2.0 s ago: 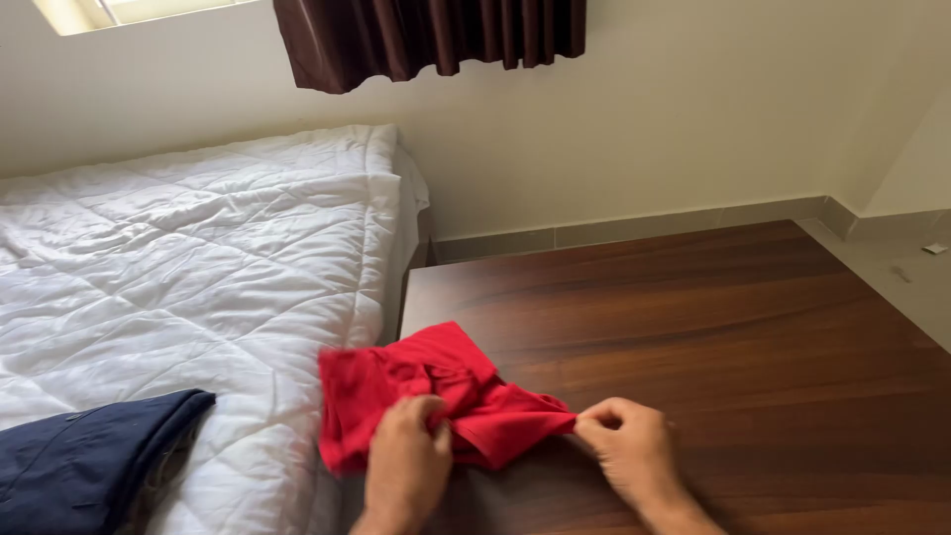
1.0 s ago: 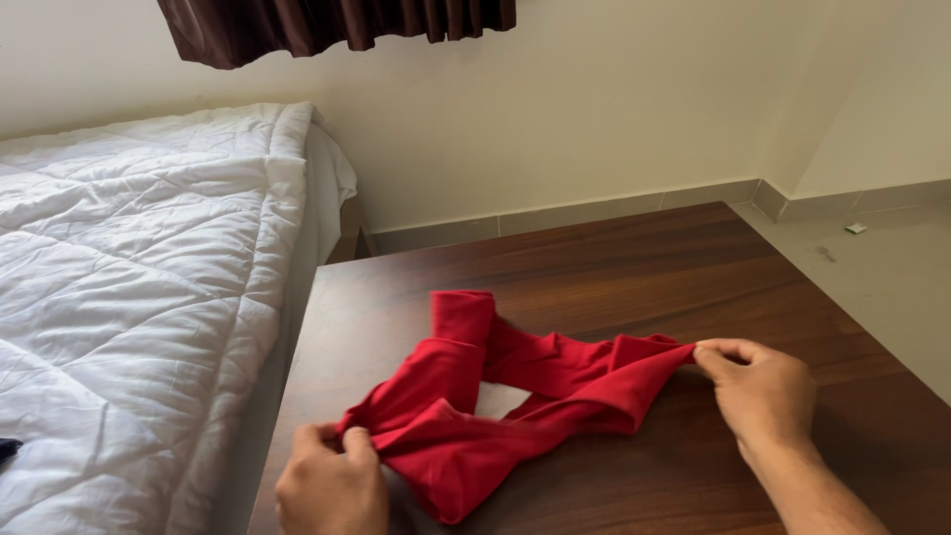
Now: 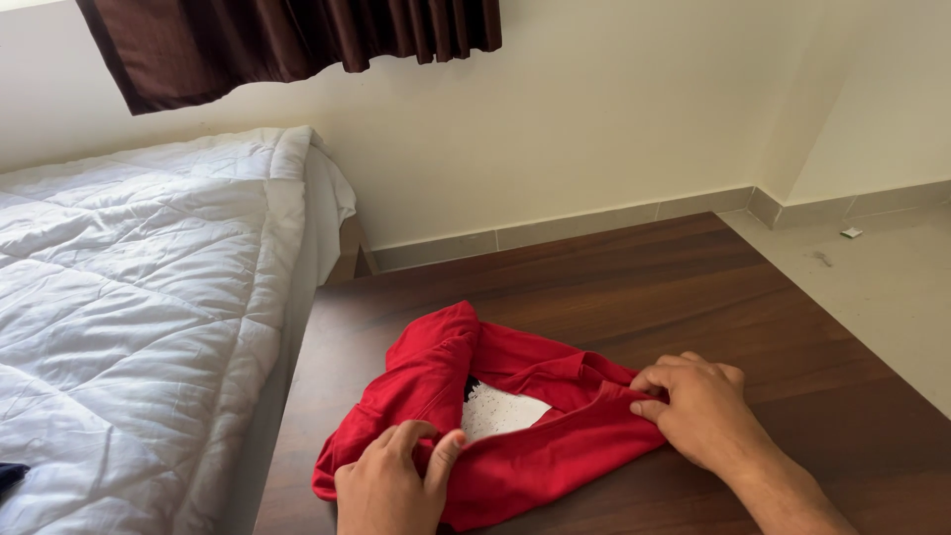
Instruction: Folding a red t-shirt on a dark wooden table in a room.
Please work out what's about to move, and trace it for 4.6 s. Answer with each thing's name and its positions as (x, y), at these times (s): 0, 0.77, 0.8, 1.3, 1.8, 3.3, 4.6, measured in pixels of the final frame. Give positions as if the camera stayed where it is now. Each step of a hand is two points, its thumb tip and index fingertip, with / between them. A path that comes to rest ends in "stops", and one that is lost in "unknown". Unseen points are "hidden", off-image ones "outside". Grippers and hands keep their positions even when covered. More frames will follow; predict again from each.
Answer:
red t-shirt: (486, 421) (502, 436) (502, 436) (563, 446) (553, 444) (545, 441) (548, 425)
left hand: (456, 433)/(426, 430) (492, 526)/(449, 516) (491, 532)/(446, 516) (470, 476)/(407, 497) (484, 435)/(469, 402) (325, 439)/(322, 448) (504, 466)/(475, 402)
right hand: (628, 407)/(636, 399) (624, 404)/(633, 406) (626, 400)/(635, 403) (753, 375)/(769, 384) (607, 425)/(606, 390) (699, 346)/(703, 352) (608, 416)/(622, 374)

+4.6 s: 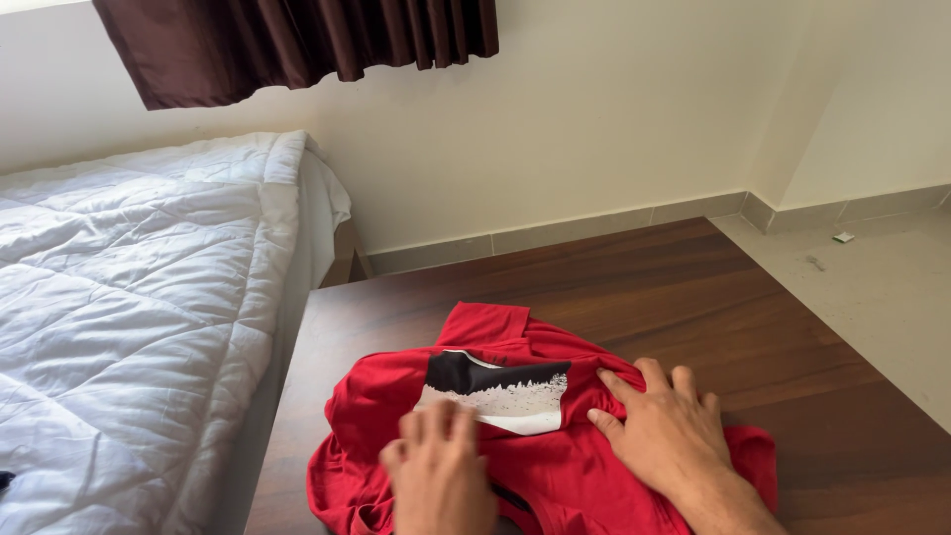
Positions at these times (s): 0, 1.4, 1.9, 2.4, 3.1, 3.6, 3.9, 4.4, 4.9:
red t-shirt: (535, 428) (479, 427) (475, 426) (474, 421) (506, 417) (500, 417) (500, 418) (510, 426) (513, 418)
left hand: (492, 469)/(463, 405) (552, 458)/(477, 410) (498, 447)/(447, 395) (472, 469)/(430, 403) (475, 454)/(423, 415) (466, 468)/(408, 405) (422, 458)/(386, 410) (476, 436)/(448, 431) (519, 463)/(439, 402)
right hand: (594, 418)/(608, 376) (563, 429)/(567, 402) (668, 381)/(684, 397) (604, 404)/(605, 371) (754, 373)/(769, 385) (666, 403)/(667, 367) (673, 394)/(682, 388) (688, 362)/(692, 383) (777, 332)/(765, 331)

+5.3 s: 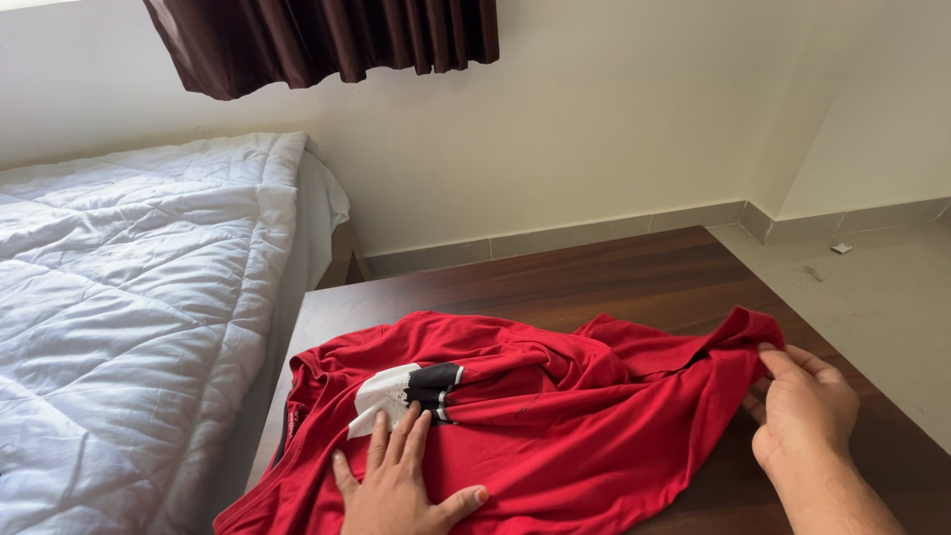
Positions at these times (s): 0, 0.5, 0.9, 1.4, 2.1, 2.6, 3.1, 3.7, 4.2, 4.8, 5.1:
red t-shirt: (505, 424) (472, 425) (471, 425) (481, 430) (476, 435) (487, 428) (503, 436) (521, 436) (518, 437) (531, 433) (522, 432)
left hand: (487, 492)/(412, 412) (426, 481)/(384, 418) (429, 470)/(385, 421) (534, 533)/(493, 433) (602, 512)/(580, 486) (645, 532)/(569, 428) (603, 501)/(603, 455) (616, 528)/(608, 483) (577, 481)/(541, 432) (526, 455)/(461, 420) (538, 469)/(471, 426)
right hand: (766, 351)/(780, 347) (700, 379)/(695, 350) (684, 365)/(691, 370) (724, 428)/(738, 420) (673, 438)/(706, 416) (817, 446)/(829, 455) (629, 430)/(632, 403) (679, 411)/(725, 349) (715, 394)/(732, 363) (721, 337)/(723, 294) (666, 411)/(679, 368)

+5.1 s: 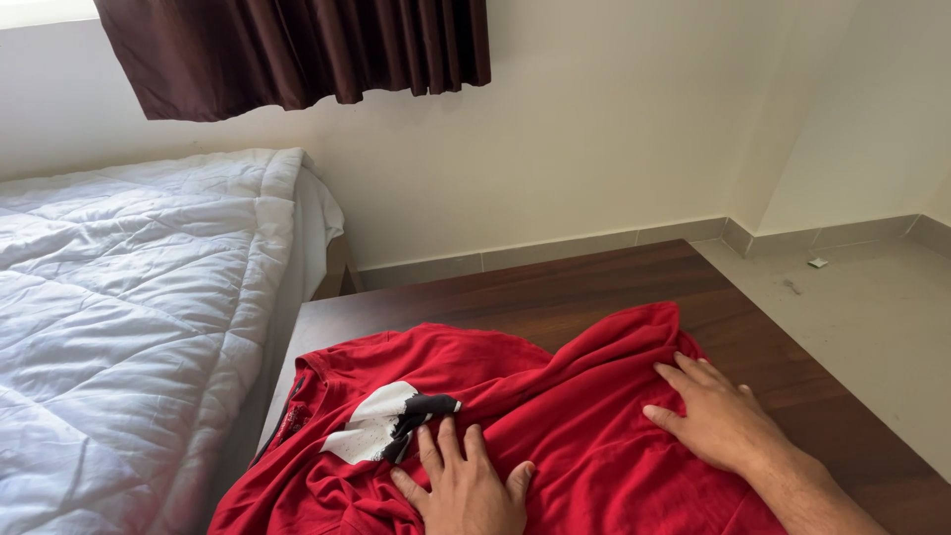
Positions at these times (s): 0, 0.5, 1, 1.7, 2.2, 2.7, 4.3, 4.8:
red t-shirt: (513, 431) (512, 417) (524, 406) (528, 393) (541, 398) (548, 420) (561, 425) (576, 432)
left hand: (528, 465)/(463, 425) (459, 358)/(445, 363) (444, 361)/(448, 353) (442, 356)/(410, 338) (385, 391)/(375, 376) (324, 485)/(305, 496) outside outside
right hand: (650, 410)/(664, 369) (662, 395)/(694, 383) (659, 398)/(689, 376) (656, 400)/(678, 366) (717, 384)/(746, 361) (680, 409)/(706, 387) outside (459, 510)/(465, 532)

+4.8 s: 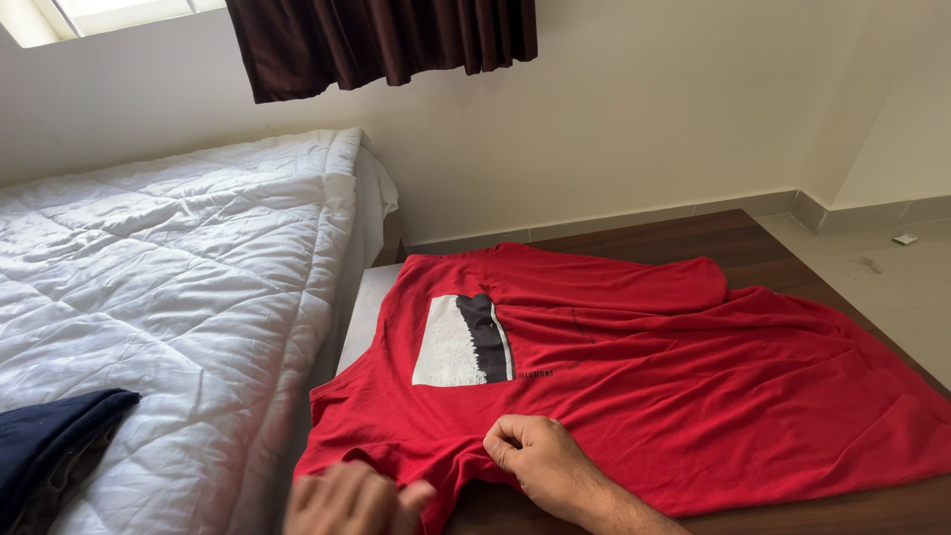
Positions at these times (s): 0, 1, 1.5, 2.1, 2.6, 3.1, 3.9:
red t-shirt: (591, 383) (592, 382) (591, 383) (570, 385) (561, 382) stops
right hand: (488, 442)/(493, 460) outside (506, 524)/(474, 478) (500, 465)/(483, 448) (723, 402)/(747, 348) (840, 406)/(867, 391) (941, 373)/(943, 371)

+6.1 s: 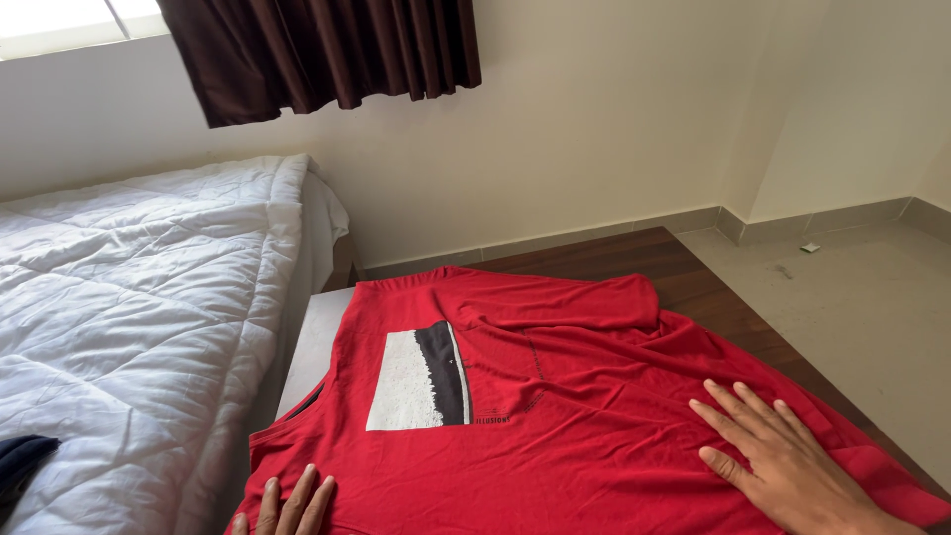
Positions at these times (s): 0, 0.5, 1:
right hand: (709, 456)/(699, 397) (723, 476)/(717, 399) (736, 447)/(733, 411)

